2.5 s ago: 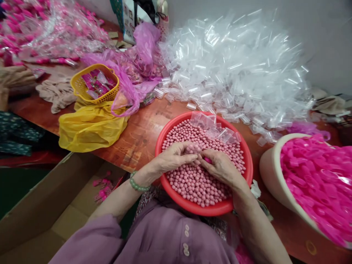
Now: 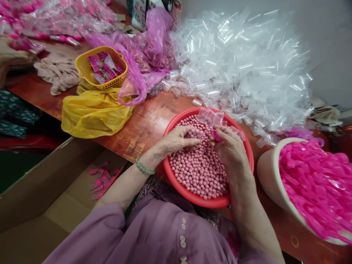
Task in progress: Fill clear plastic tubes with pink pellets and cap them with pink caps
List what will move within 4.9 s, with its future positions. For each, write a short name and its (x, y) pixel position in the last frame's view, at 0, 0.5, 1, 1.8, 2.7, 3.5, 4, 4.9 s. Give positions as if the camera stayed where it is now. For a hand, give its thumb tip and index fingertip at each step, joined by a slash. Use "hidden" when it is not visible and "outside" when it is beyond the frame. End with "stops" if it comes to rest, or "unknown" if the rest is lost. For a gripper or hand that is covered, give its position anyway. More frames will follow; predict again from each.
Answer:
clear plastic tube: (195, 134) (197, 140) (194, 137) (192, 137) (192, 138) (191, 141) (199, 146) (133, 165)
pink plastic cap: (216, 135) (212, 130) (201, 131) (194, 129) (193, 129) (194, 131) (201, 136) (135, 153)
left hand: (205, 144)/(201, 138) (205, 147)/(205, 144) (206, 148)/(204, 143) (202, 139)/(198, 142) (200, 136)/(201, 140) (192, 121)/(204, 127) (202, 127)/(207, 134) (129, 150)/(143, 152)
right hand: (213, 129)/(214, 127) (205, 129)/(212, 126) (197, 131)/(201, 130) (185, 146)/(191, 123) (183, 144)/(190, 121) (182, 147)/(190, 121) (187, 151)/(197, 128) (190, 146)/(190, 140)

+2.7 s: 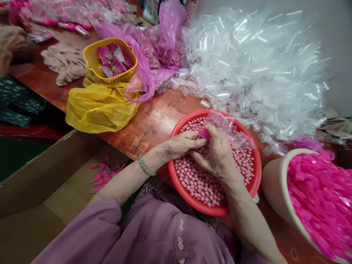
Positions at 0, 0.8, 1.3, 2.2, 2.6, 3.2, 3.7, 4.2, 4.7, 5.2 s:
clear plastic tube: (201, 143) (199, 145) (208, 152) (137, 166) hidden hidden hidden hidden hidden hidden
pink plastic cap: (204, 133) (203, 135) (211, 141) (141, 153) hidden hidden hidden hidden hidden hidden
clear plastic tube: hidden hidden hidden hidden hidden (222, 121) (216, 123) (214, 136) (210, 152) (216, 144)
left hand: (213, 142)/(211, 145) (201, 124)/(214, 132) (212, 132)/(218, 140) (135, 150)/(148, 153) (102, 177)/(98, 182) (217, 120)/(213, 113) (209, 129)/(213, 121) (201, 140)/(196, 143) (209, 161)/(216, 159) (219, 158)/(218, 147)
right hand: (190, 148)/(201, 124) (189, 150)/(200, 125) (194, 156)/(209, 133) (198, 150)/(197, 144) (209, 143)/(210, 144) (220, 137)/(218, 137) (217, 138)/(216, 139) (221, 138)/(218, 138) (250, 134)/(244, 136) (231, 141)/(221, 132)

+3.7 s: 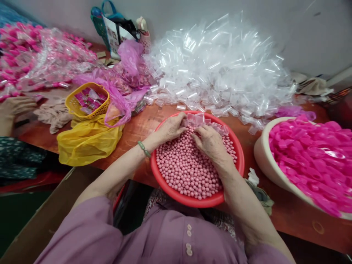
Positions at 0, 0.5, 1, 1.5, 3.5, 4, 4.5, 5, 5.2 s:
clear plastic tube: (189, 122) (189, 134) (189, 148) (187, 140) (187, 146) (186, 148) (183, 146) (175, 139) (173, 136)
pink plastic cap: hidden hidden hidden hidden hidden (194, 139) (191, 135) (188, 129) (188, 130)
left hand: (185, 129)/(186, 121) (179, 140)/(178, 144) (189, 157)/(195, 154) (192, 151)/(190, 142) (192, 150)/(194, 146) (190, 152)/(195, 150) (190, 149)/(193, 149) (190, 141)/(189, 145) (186, 135)/(186, 138)
right hand: (193, 134)/(193, 135) (196, 133)/(195, 134) (216, 122)/(213, 125) (207, 133)/(197, 128) (303, 147)/(305, 148) (196, 141)/(193, 142) (192, 136)/(191, 135) (191, 121)/(192, 109) (192, 124)/(188, 114)

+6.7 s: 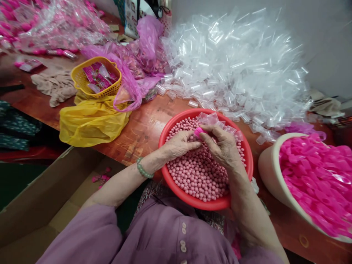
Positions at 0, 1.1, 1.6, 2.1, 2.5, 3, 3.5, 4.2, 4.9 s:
clear plastic tube: (194, 137) (189, 146) (144, 177) (91, 214) stops
pink plastic cap: (198, 132) (189, 136) (141, 172) (89, 210) stops
clear plastic tube: hidden hidden hidden (219, 129) (214, 130) (203, 143) (202, 153) (201, 151) (199, 143)
left hand: (208, 146)/(205, 142) (188, 130)/(189, 137) unknown
right hand: (201, 133)/(198, 131) (183, 149)/(184, 129) (212, 137)/(213, 125) (217, 132)/(216, 125) (213, 131)/(211, 128) (205, 147)/(208, 150) (196, 144)/(194, 147) (288, 155)/(281, 151) unknown

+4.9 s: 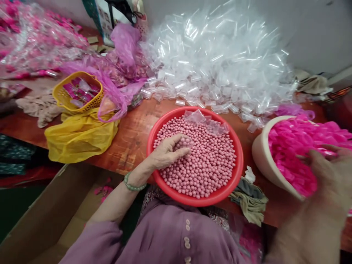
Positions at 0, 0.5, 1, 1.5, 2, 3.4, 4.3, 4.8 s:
clear plastic tube: (183, 142) (183, 146) (178, 142) (180, 140) (173, 134) (180, 142) (177, 142) (175, 141)
pink plastic cap: hidden hidden hidden (199, 147) (194, 139) (186, 130) (178, 134) (175, 131)
pink plastic cap: hidden hidden hidden (202, 153) (214, 146) hidden hidden (206, 143)
left hand: (191, 151)/(190, 145) (189, 151)/(186, 147) (191, 148)/(184, 140) (199, 147)/(185, 145) (191, 138)/(177, 139) (192, 150)/(189, 155) (192, 148)/(183, 154) (183, 136)/(180, 147)

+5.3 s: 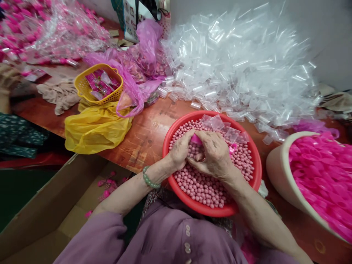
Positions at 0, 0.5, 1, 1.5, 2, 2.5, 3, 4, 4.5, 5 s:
clear plastic tube: (195, 150) (185, 156) (145, 173) hidden hidden hidden hidden hidden hidden hidden
pink plastic cap: (195, 139) (186, 143) (146, 166) hidden hidden hidden hidden hidden hidden hidden
pink plastic cap: (233, 148) (233, 148) (233, 148) (228, 156) (225, 155) stops
clear plastic tube: hidden hidden hidden hidden (211, 121) (215, 134) (211, 137) (200, 144) (198, 143) (197, 142)
left hand: (196, 132)/(201, 135) (180, 123)/(199, 143) (145, 160)/(153, 161) (112, 182)/(110, 187) (152, 138)/(154, 139) (203, 157)/(200, 134) (202, 161)/(205, 139) (199, 151)/(203, 135) (203, 153)/(207, 129) (205, 151)/(205, 141)
right hand: (188, 155)/(191, 130) (194, 163)/(209, 123) (232, 154)/(229, 151) (225, 158)/(217, 158) (215, 127)/(219, 121) (212, 135)/(213, 133) unknown

